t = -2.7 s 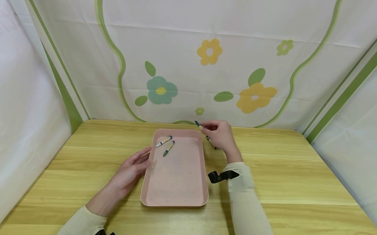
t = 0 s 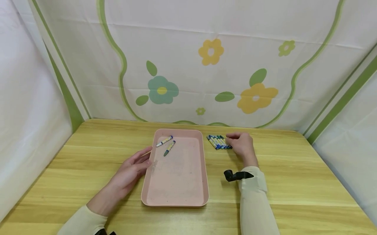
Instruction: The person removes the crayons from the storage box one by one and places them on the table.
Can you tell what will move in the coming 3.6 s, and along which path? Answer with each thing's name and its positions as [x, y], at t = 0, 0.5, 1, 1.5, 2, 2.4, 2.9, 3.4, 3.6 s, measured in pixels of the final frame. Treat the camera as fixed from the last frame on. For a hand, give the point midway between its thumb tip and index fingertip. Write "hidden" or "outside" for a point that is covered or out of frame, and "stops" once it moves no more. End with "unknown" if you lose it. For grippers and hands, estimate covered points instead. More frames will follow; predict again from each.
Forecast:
right hand: [227, 138] [225, 132] [227, 125] [222, 124] [205, 123] [187, 127] [178, 128] [172, 128] [171, 129]

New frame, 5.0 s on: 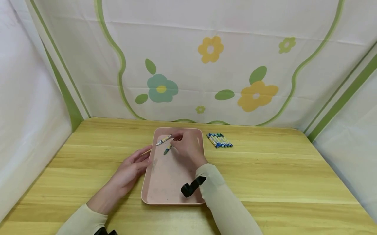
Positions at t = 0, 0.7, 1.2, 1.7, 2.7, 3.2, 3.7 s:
gray crayon: [169, 148] [169, 148] [166, 150] [164, 151] [164, 141] [165, 139] [167, 135]
right hand: [170, 141] [170, 144] [167, 149] [165, 151] [166, 143] [167, 141] [168, 137]

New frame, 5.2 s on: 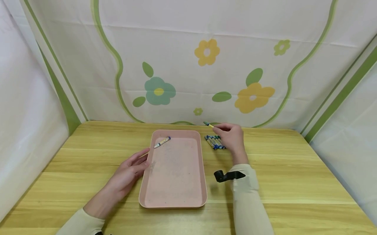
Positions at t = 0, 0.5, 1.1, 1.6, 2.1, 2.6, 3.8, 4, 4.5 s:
gray crayon: [211, 126] [219, 126] [225, 132] [226, 137] [226, 140] [225, 140] [225, 141] [225, 141] hidden
right hand: [214, 128] [222, 128] [228, 133] [229, 137] [228, 140] [227, 140] [224, 128] [222, 127] [213, 125]

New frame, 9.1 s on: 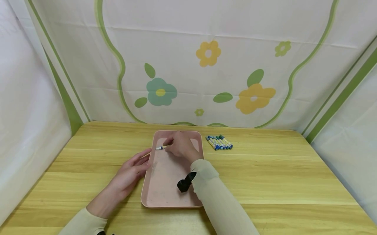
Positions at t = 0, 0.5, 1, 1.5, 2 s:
white crayon: [164, 148] [164, 147] [163, 142] [163, 138] [172, 133]
right hand: [163, 149] [162, 150] [161, 144] [160, 140] [169, 135]

